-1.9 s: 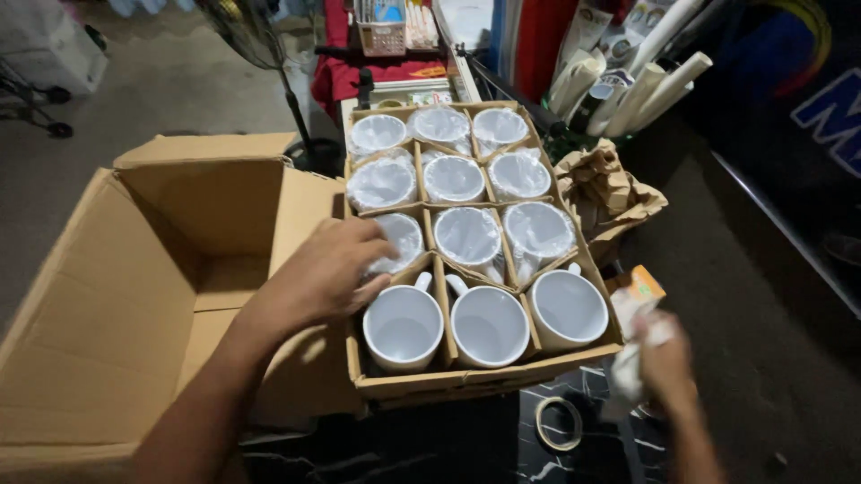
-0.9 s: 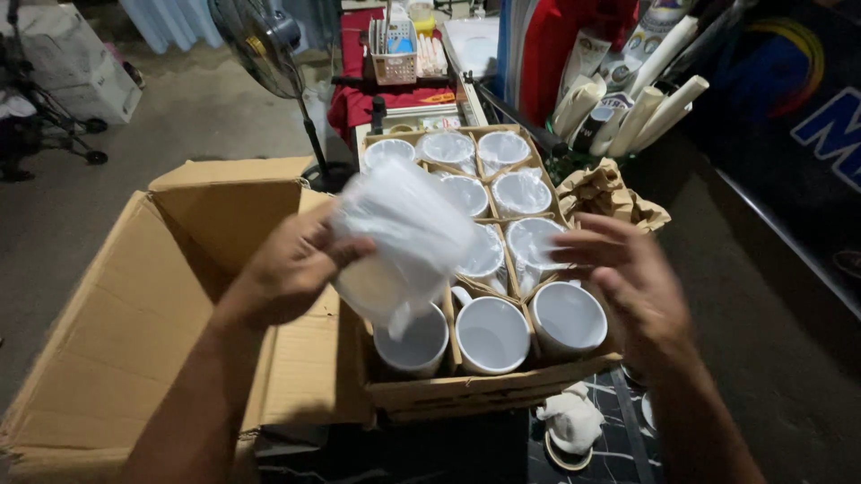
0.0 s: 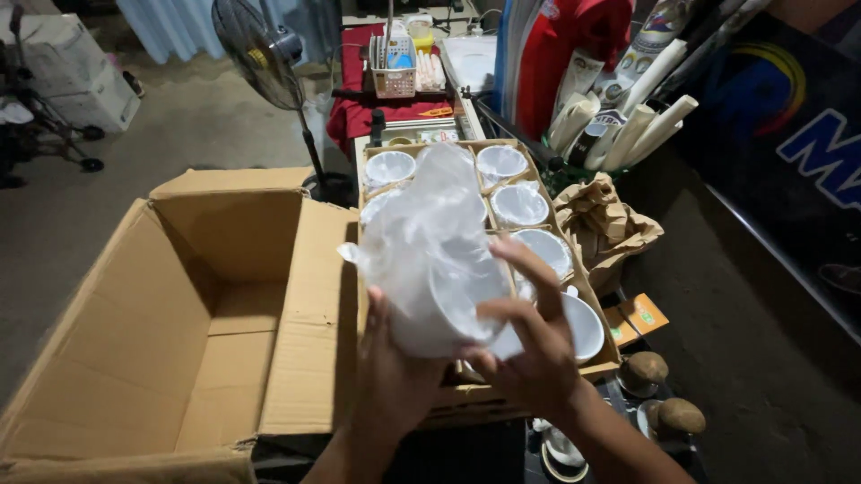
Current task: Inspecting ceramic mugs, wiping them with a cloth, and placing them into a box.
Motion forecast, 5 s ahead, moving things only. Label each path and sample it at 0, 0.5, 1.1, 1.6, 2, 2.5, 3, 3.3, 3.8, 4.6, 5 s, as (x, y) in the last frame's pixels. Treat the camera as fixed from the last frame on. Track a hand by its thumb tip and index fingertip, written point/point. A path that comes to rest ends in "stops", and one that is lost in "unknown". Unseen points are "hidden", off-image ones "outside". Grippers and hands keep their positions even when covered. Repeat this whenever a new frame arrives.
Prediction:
white ceramic mug: (444, 296) (443, 307) (451, 312) (498, 285) (524, 257) (576, 269) (546, 315) (447, 315) (414, 307) (408, 318) (439, 346)
clear plastic wrapper: (428, 255) (454, 281) (456, 308) (386, 315) (413, 296) (397, 277) (386, 262) stops
white wiping cloth: (561, 444) (561, 444) (561, 444) (561, 444) (561, 444) (561, 444) (561, 444) (561, 444) (556, 426) (421, 359) (484, 379)
left hand: (359, 290)/(431, 268) (393, 326)/(394, 294) (368, 301)/(392, 277) (307, 288)/(307, 272) (437, 337)/(427, 314) (449, 285)/(407, 277) (478, 354)/(465, 247) (414, 322)/(421, 276) (338, 301)/(391, 271) (359, 301)/(392, 272) (399, 318)/(406, 278)
right hand: (449, 341)/(484, 302) (457, 402)/(438, 350) (481, 400)/(465, 383) (535, 292)/(495, 287) (585, 280)/(537, 255) (641, 297)/(604, 264) (608, 349)/(569, 323) (689, 310)/(687, 285) (549, 415)/(555, 391) (456, 404)/(477, 334) (462, 392)/(446, 358)

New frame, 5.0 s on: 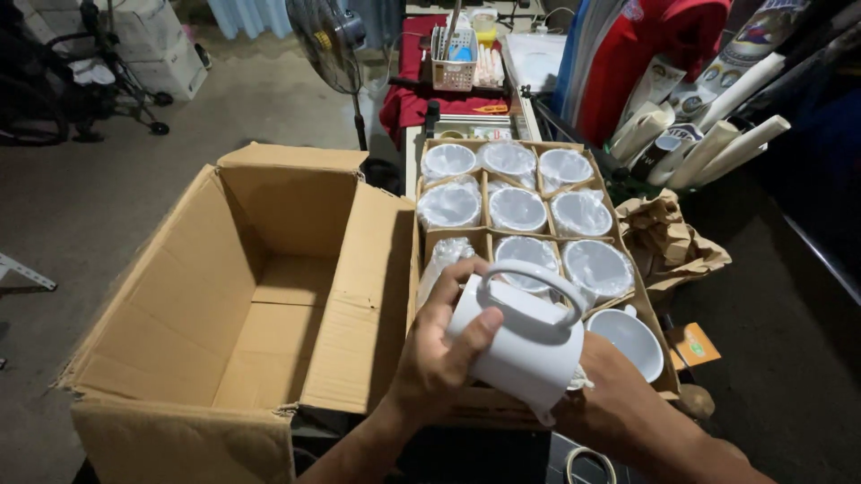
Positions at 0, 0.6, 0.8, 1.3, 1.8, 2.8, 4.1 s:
white ceramic mug: (518, 343) (549, 360) (537, 348) (514, 363) (556, 328) (468, 236) (470, 253)
white wiping cloth: (572, 383) (595, 456) (591, 416) (561, 420) (591, 415) (548, 244) (665, 418)
left hand: (493, 309)/(494, 271) (546, 411)/(537, 316) (532, 388)/(518, 294) (496, 342)/(486, 291) (547, 387)/(529, 279) (407, 248)/(412, 234) (544, 335)/(535, 300)
right hand: (530, 392)/(516, 356) (587, 422)/(543, 334) (548, 463)/(542, 376) (510, 404)/(488, 366) (580, 396)/(592, 327) (493, 262)/(492, 221) (677, 388)/(683, 382)

